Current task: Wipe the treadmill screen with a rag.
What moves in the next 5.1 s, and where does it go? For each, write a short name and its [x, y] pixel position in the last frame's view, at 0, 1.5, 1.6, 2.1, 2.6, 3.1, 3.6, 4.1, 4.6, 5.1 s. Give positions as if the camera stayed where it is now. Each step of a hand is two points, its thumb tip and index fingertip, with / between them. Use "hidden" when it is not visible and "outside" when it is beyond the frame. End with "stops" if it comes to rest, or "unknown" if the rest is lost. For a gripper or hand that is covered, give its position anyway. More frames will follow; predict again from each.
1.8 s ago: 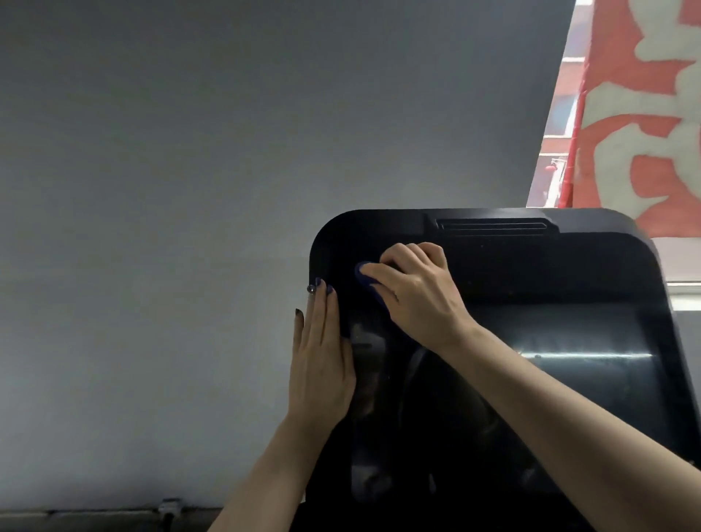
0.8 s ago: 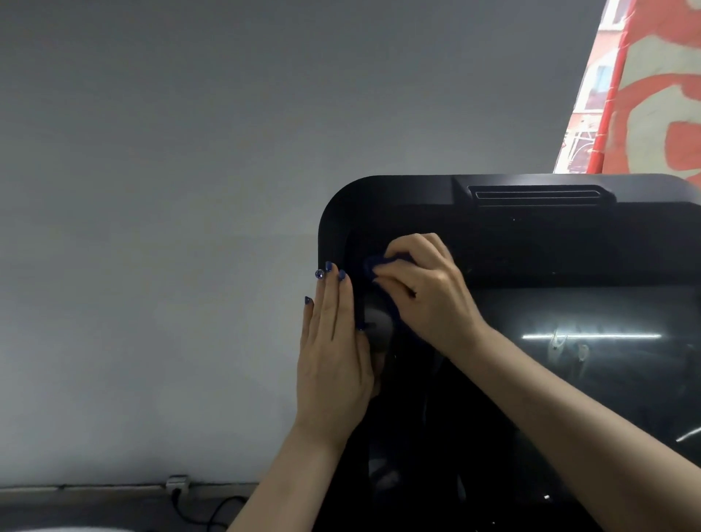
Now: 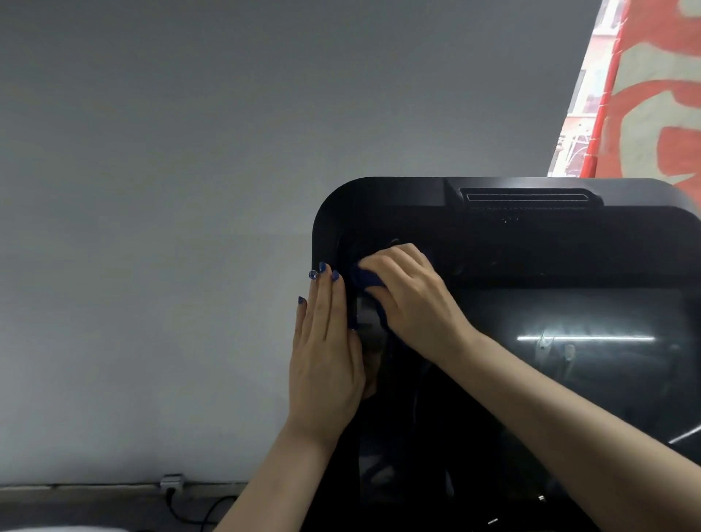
blue rag: [370, 281] [388, 259] [404, 257] [421, 261] [411, 272] [379, 279] [417, 286] [443, 285] [403, 277] [436, 282]
left hand: [345, 325]/[334, 276] [344, 326]/[333, 275] [344, 326]/[333, 276] [343, 325]/[332, 277] [349, 325]/[346, 277] [351, 327]/[348, 279] [351, 324]/[346, 279] [367, 320]/[361, 273] [362, 324]/[355, 277] [371, 327]/[367, 277]
right hand: [370, 281]/[362, 266] [385, 247]/[384, 244] [405, 245]/[404, 244] [422, 244]/[418, 243] [410, 263]/[408, 263] [383, 279]/[380, 280] [417, 279]/[414, 281] [446, 275]/[442, 271] [407, 271]/[399, 270] [442, 275]/[431, 274]

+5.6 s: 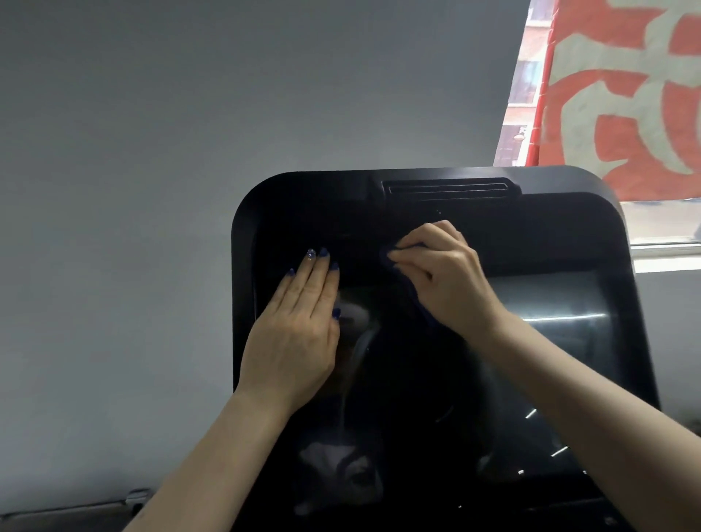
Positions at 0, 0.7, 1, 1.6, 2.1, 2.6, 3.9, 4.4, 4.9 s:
blue rag: [399, 265] [378, 255] [341, 243] [415, 253] [418, 273] [404, 275] [450, 263] [453, 264] [440, 246]
left hand: [328, 306]/[326, 265] [334, 306]/[327, 266] [331, 310]/[325, 266] [331, 309]/[326, 266] [334, 311]/[327, 265] [335, 314]/[326, 265] [367, 296]/[366, 252] [371, 298]/[366, 253] [396, 302]/[386, 258]
right hand: [397, 259]/[393, 254] [368, 243]/[367, 242] [351, 244]/[346, 246] [413, 249]/[406, 247] [421, 261]/[415, 260] [404, 271]/[398, 269] [450, 249]/[448, 249] [454, 256]/[450, 251] [443, 242]/[440, 239]

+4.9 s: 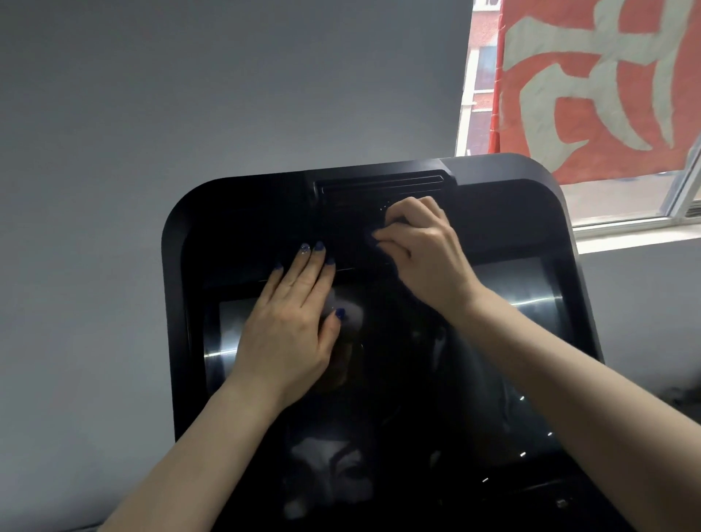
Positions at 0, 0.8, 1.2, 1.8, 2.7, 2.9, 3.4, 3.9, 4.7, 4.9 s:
blue rag: [381, 243] [430, 262] [429, 266] [437, 271] [432, 239] [437, 241] [464, 235] [478, 252] [494, 260] [483, 255]
left hand: [336, 305]/[326, 259] [336, 311]/[328, 259] [338, 313]/[329, 259] [377, 307]/[361, 260] [376, 312]/[363, 258] [376, 313]/[364, 259] [374, 314]/[362, 259] [409, 306]/[390, 253] [406, 310]/[390, 256] [405, 312]/[389, 257]
right hand: [383, 239]/[380, 236] [427, 251]/[427, 252] [427, 256]/[426, 257] [433, 262]/[428, 260] [430, 232]/[427, 232] [433, 231]/[430, 231] [461, 226]/[457, 228] [477, 240]/[474, 241] [495, 251]/[492, 254] [485, 249]/[482, 251]

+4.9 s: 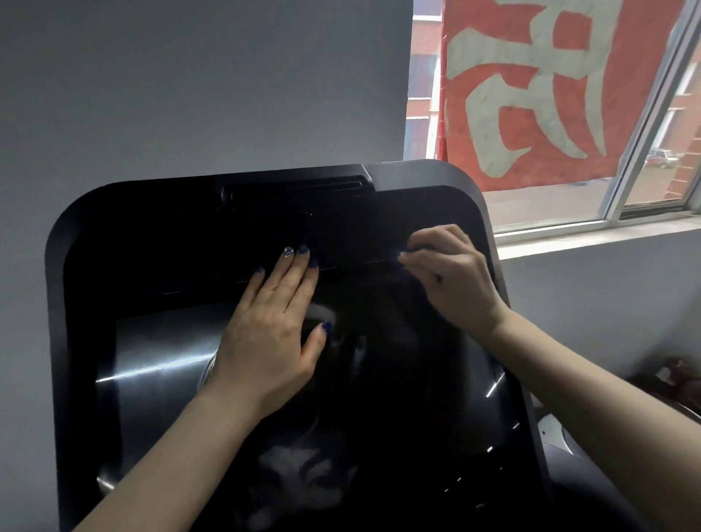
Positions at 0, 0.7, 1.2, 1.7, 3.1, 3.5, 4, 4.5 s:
blue rag: [406, 261] [442, 235] [453, 260] [454, 282] [422, 283] [416, 280] [381, 282] [368, 301]
left hand: [323, 322]/[311, 265] [324, 323]/[311, 264] [324, 323]/[311, 266] [326, 325]/[313, 266] [168, 409]/[164, 350] [175, 412]/[167, 354] [173, 416]/[164, 355] [166, 427]/[159, 366]
right hand: [408, 255]/[406, 257] [440, 222]/[438, 229] [456, 248]/[452, 255] [461, 274]/[459, 281] [427, 280]/[426, 279] [415, 273]/[413, 277] [382, 282]/[377, 272] [371, 294]/[365, 293]

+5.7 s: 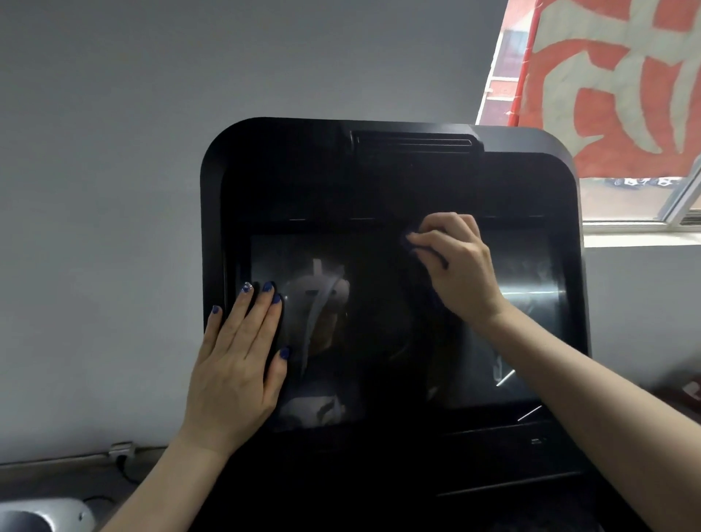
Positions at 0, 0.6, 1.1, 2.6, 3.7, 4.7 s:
blue rag: [417, 247] [401, 243] [389, 243] [332, 259] [282, 253] [249, 287]
left hand: [278, 344]/[271, 295] [277, 344]/[270, 296] [274, 345]/[265, 297] [265, 355]/[259, 308] [258, 359]/[254, 311] [247, 365]/[234, 315]
right hand: [421, 240]/[416, 238] [405, 240]/[399, 230] [388, 236]/[387, 235] [333, 255]/[331, 251] [282, 253]/[281, 247] [255, 287]/[251, 285]

